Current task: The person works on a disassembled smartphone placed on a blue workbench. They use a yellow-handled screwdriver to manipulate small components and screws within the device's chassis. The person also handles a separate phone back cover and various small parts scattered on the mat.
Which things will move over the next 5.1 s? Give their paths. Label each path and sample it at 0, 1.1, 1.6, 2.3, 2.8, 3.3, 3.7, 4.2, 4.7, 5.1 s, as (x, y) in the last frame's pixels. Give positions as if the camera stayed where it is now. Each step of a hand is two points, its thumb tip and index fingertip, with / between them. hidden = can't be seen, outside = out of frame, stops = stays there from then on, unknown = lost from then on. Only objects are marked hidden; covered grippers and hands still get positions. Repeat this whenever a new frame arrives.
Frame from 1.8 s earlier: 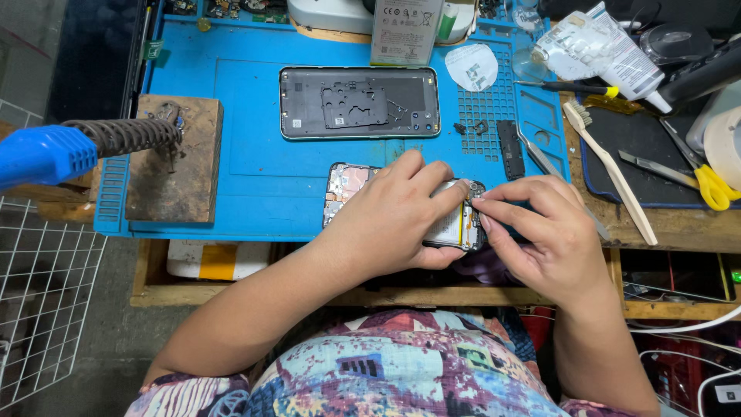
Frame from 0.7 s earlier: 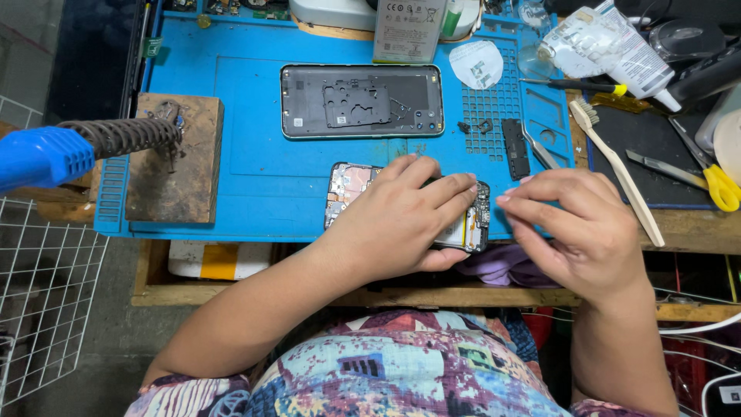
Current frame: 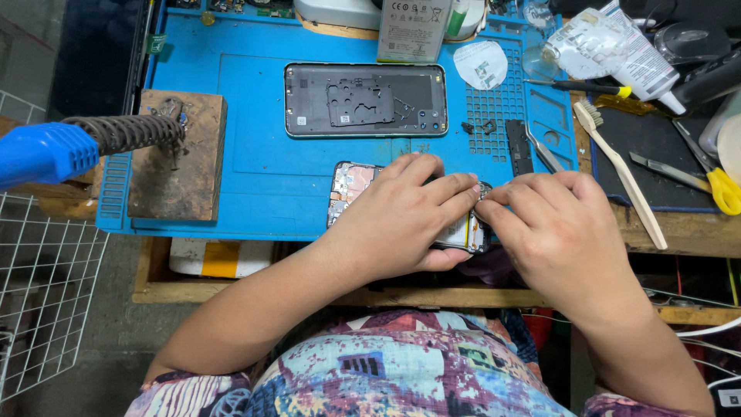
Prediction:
left hand: (462, 259)/(476, 188) (460, 261)/(472, 195) (460, 260)/(472, 193) (462, 260)/(473, 191) (461, 261)/(472, 198) (463, 257)/(469, 200) (466, 256)/(469, 202) (465, 257)/(476, 200) stops
right hand: (496, 221)/(487, 207) (510, 232)/(499, 212) (502, 231)/(490, 213) (497, 226)/(487, 207) (499, 226)/(488, 208) (497, 225)/(488, 208) (497, 222)/(490, 207) (496, 226)/(489, 207) (500, 221)/(495, 206) (500, 222)/(496, 204)

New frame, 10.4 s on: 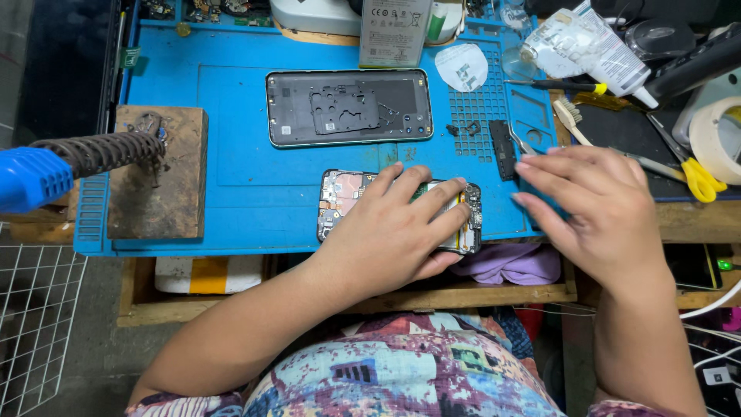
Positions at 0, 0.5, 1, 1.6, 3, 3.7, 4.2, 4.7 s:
black plastic speaker cover: (502, 149) (505, 151) (506, 149) (500, 189) (496, 194) (494, 187) (498, 190) (468, 204)
left hand: (451, 260)/(461, 206) (452, 261)/(449, 204) (451, 260)/(461, 189) (454, 261)/(449, 195) (451, 261)/(457, 193) (449, 262)/(456, 191) (451, 256)/(454, 185) (444, 251)/(444, 179)
right hand: (520, 201)/(523, 168) (513, 187)/(502, 153) (513, 177)/(505, 147) (515, 220)/(514, 199) (479, 185)/(474, 179) (508, 235)/(497, 173) (498, 231)/(508, 187) (473, 242)/(476, 201)

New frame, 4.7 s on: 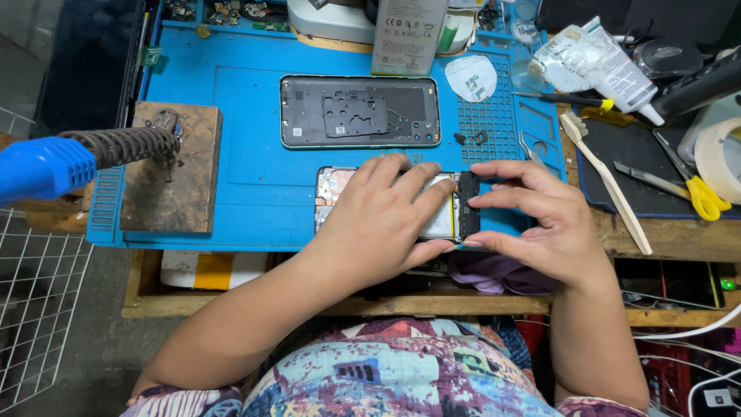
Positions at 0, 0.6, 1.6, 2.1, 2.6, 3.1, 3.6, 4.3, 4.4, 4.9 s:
left hand: (445, 251)/(447, 182) (446, 250)/(445, 183) (443, 248)/(457, 180) (446, 249)/(456, 185) (443, 251)/(459, 189) (441, 251)/(462, 187) (442, 251)/(462, 187) (441, 253)/(456, 191) (441, 253)/(459, 190) (441, 253)/(459, 201)
right hand: (473, 244)/(477, 204) (473, 246)/(474, 208) (478, 257)/(466, 215) (463, 252)/(460, 232) (465, 259)/(461, 230) (476, 253)/(468, 236) (496, 221)/(486, 200) (478, 223)/(464, 188) (479, 218)/(469, 182) (505, 220)/(509, 192)

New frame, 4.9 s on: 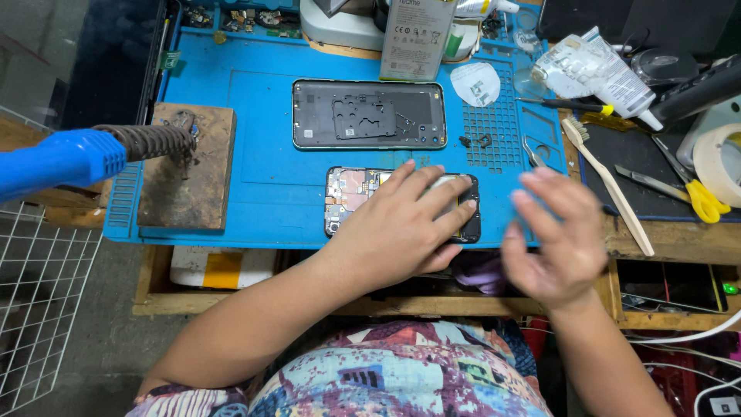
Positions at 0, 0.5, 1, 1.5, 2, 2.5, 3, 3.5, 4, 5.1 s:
opened smartphone chassis: (402, 205) (399, 204) (402, 206) (400, 203) (400, 204) (399, 206) (397, 204) (391, 205) (377, 202) (376, 197)
curved metal tweezers: (540, 162) (556, 191) (560, 188) (561, 184) (561, 184) (561, 184) (561, 184) (561, 184) hidden hidden
black and yellow screwdriver: (573, 105) (573, 105) (573, 105) (573, 105) (566, 102) (585, 98) (555, 128) (524, 112) (445, 60) (339, 36)
left hand: (452, 253)/(470, 201) (450, 247)/(464, 203) (451, 249)/(459, 206) (456, 250)/(454, 209) (455, 253)/(452, 213) (457, 246)/(454, 212) (449, 248)/(447, 207) (402, 243)/(423, 179) (371, 250)/(391, 174) (377, 240)/(383, 179)
right hand: (515, 221)/(520, 192) (571, 203)/(576, 192) (562, 197)/(567, 183) (645, 178)/(641, 161) (583, 122)/(581, 103) (603, 112)/(619, 104) (562, 132)/(594, 75) (521, 118)/(567, 50) (439, 74)/(467, 5) (348, 54)/outside

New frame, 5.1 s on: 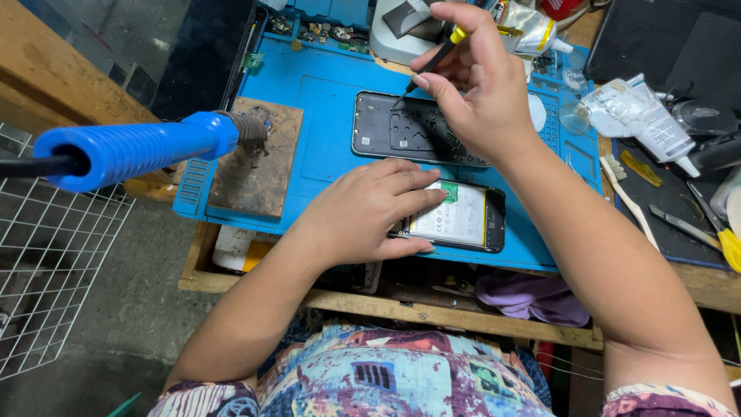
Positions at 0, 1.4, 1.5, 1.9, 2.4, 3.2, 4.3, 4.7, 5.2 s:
black and yellow screwdriver: (433, 63) (597, 162) (593, 161) (597, 154) (586, 155) (594, 159) (599, 161) (542, 184) (525, 190)
left hand: (427, 250)/(440, 193) (468, 262)/(489, 205) (469, 262)/(490, 203) (468, 261)/(488, 205) (468, 261)/(489, 203) (469, 260)/(487, 203) stops
right hand: (423, 78)/(442, 20) (577, 169)/(639, 121) (574, 169)/(634, 122) (572, 161)/(633, 119) (565, 159)/(618, 123) (575, 163)/(633, 122) (582, 157)/(644, 116) (548, 189)/(546, 174) (543, 198)/(525, 183)

